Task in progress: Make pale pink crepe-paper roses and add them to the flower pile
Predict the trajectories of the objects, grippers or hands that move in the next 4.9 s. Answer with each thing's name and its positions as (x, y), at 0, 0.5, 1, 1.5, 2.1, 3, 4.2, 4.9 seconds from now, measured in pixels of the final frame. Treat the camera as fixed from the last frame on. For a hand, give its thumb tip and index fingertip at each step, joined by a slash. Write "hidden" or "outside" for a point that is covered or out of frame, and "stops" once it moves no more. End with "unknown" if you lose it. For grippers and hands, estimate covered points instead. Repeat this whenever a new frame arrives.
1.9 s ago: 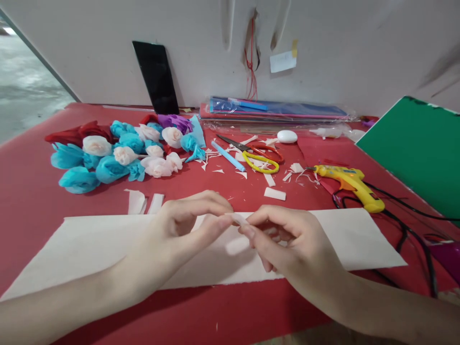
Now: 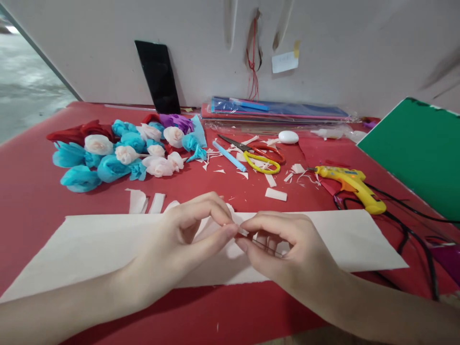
thin wire flower stem: hidden hidden hidden hidden hidden (243, 237) (248, 240) (254, 254)
small pale pink crepe-paper piece: (240, 230) (240, 230) (241, 226) (239, 229) (235, 232) (236, 232) (234, 230) (236, 241)
left hand: (232, 223)/(235, 243) (233, 224)/(236, 249) (233, 219)/(246, 236) (233, 224)/(245, 237) (233, 227)/(232, 245) (229, 223)/(222, 246) (232, 229)/(236, 243) (235, 242)/(242, 251)
right hand: (237, 242)/(236, 248) (244, 241)/(247, 261) (247, 237)/(246, 251) (247, 235)/(248, 254) (244, 246)/(245, 265) (252, 245)/(241, 233) (243, 242)/(245, 264) (246, 257)/(251, 276)

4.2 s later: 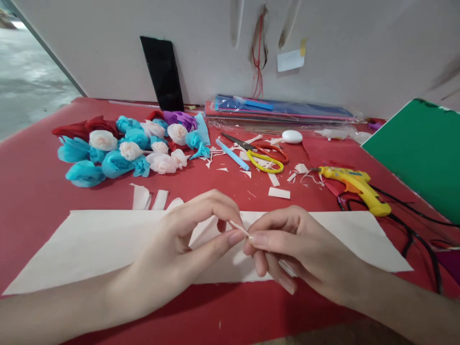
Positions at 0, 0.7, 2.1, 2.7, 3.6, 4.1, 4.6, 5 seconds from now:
thin wire flower stem: (253, 239) (259, 253) (250, 248) (255, 253) (253, 258) (292, 283) (294, 298) (289, 284)
small pale pink crepe-paper piece: (239, 228) (241, 240) (236, 241) (241, 249) (248, 256) (250, 255) (248, 257) (238, 239)
left hand: (237, 228)/(241, 242) (240, 240)/(247, 250) (234, 237)/(241, 254) (239, 260)/(248, 258) (245, 252)/(251, 262) (249, 250)/(248, 263) (253, 255)/(249, 262) (232, 230)/(238, 226)
right hand: (247, 241)/(250, 263) (252, 255)/(257, 275) (266, 246)/(254, 250) (268, 265)/(258, 265) (250, 262)/(251, 282) (244, 243)/(250, 293) (247, 265)/(252, 297) (250, 258)/(253, 287)

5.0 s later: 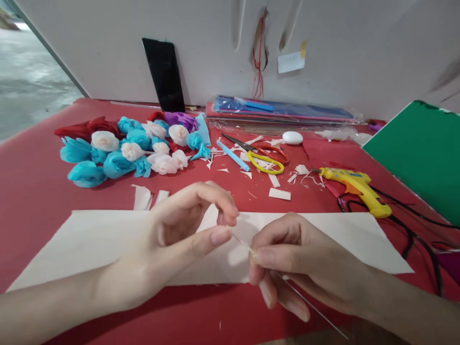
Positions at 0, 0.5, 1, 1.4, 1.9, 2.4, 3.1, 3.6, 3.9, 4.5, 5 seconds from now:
thin wire flower stem: (289, 285) (287, 275) (279, 237) (280, 241) (280, 243) (280, 243) (280, 242) (276, 244) (255, 234) (257, 230) (258, 231)
small pale pink crepe-paper piece: (239, 240) (245, 239) (250, 197) (249, 200) (249, 200) (249, 200) (248, 200) (248, 203) hidden hidden hidden
pale pink crepe-paper petal: hidden hidden (230, 208) (230, 208) (230, 208) (231, 209) (232, 208) (234, 203) (243, 220) (243, 226) (249, 225)
left hand: (233, 230)/(238, 227) (237, 228)/(240, 238) (228, 207)/(234, 205) (229, 206)/(233, 209) (229, 208)/(228, 213) (230, 207)/(230, 210) (230, 208)/(228, 216) (230, 193)/(227, 201) (241, 214)/(244, 214) (245, 228)/(256, 212) (255, 234)/(272, 234)
right hand: (251, 259)/(253, 287) (253, 251)/(256, 278) (257, 206)/(257, 221) (255, 208)/(254, 224) (255, 208)/(255, 224) (255, 208)/(254, 224) (255, 209)/(254, 225) (252, 215)/(247, 231) (250, 238)/(249, 265) (255, 233)/(259, 263) (257, 236)/(253, 261)

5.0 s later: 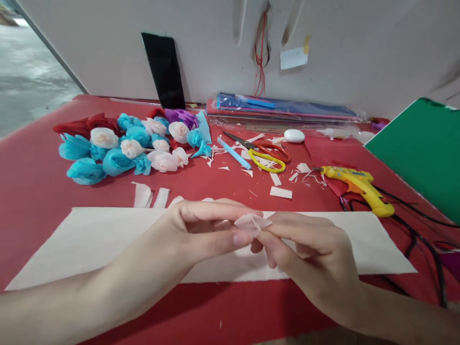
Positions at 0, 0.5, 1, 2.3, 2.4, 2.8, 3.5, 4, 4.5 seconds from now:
thin wire flower stem: (260, 230) (259, 234) (258, 235) (269, 253) (276, 262) (278, 263) (281, 264) (282, 265) (278, 267)
left hand: (257, 233)/(275, 234) (249, 220)/(263, 230) (251, 233)/(262, 252) (246, 228)/(260, 247) (247, 227)/(263, 244) (247, 223)/(252, 242) (234, 214)/(252, 233) (238, 230)/(248, 236) (242, 236)/(252, 243)
right hand: (258, 235)/(254, 260) (259, 239)/(251, 258) (256, 240)/(256, 267) (247, 245)/(245, 246) (247, 246)/(248, 232) (246, 239)/(252, 234) (247, 233)/(252, 234) (247, 235)/(251, 236) (247, 243)/(251, 258)

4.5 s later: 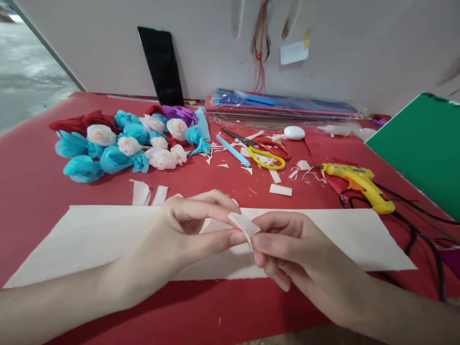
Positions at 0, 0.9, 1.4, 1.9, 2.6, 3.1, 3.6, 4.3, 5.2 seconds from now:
thin wire flower stem: (277, 265) (270, 258) (274, 265) (281, 266) hidden hidden hidden hidden hidden
pale pink crepe-paper petal: (244, 226) (241, 230) (241, 227) (244, 225) (243, 228) (242, 230) (241, 229) (243, 233) (240, 236)
left hand: (241, 233)/(251, 241) (241, 233)/(243, 245) (240, 231)/(239, 243) (241, 229)/(252, 239) (243, 231)/(255, 241) (242, 236)/(247, 247) (241, 234)/(244, 248) (240, 234)/(246, 245) (241, 243)/(257, 254)
right hand: (246, 241)/(250, 255) (242, 253)/(248, 257) (242, 240)/(246, 250) (246, 237)/(250, 257) (249, 242)/(247, 250) (253, 248)/(252, 259) (251, 243)/(249, 257) (253, 249)/(255, 268) (251, 252)/(250, 267)

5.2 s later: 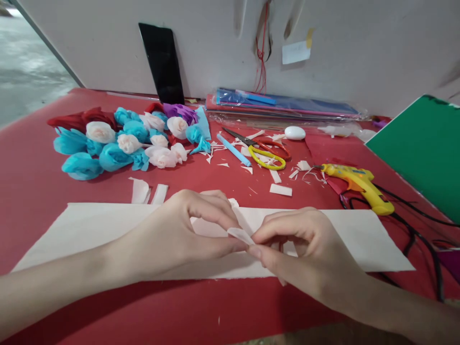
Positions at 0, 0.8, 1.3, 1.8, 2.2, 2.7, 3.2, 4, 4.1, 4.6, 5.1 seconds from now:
pale pink crepe-paper petal: (241, 236) (239, 236) (240, 236) (239, 233) (236, 232) (236, 231) (235, 231) (243, 228) (245, 227) (241, 229) (242, 230)
left hand: (241, 242)/(258, 253) (245, 237)/(255, 249) (241, 236)/(252, 254) (243, 235)/(252, 254) (242, 235)/(232, 258) (240, 230)/(228, 256) (242, 229)/(228, 257) (229, 197)/(234, 214) (241, 216)/(244, 222) (243, 235)/(257, 240) (242, 231)/(252, 240)
right hand: (252, 251)/(250, 267) (255, 254)/(255, 270) (250, 256)/(258, 277) (250, 256)/(257, 273) (245, 257)/(253, 274) (247, 255)/(252, 268) (246, 255)/(245, 273) (257, 244)/(258, 267) (256, 243)/(256, 261) (257, 243)/(257, 270) (245, 249)/(243, 260)

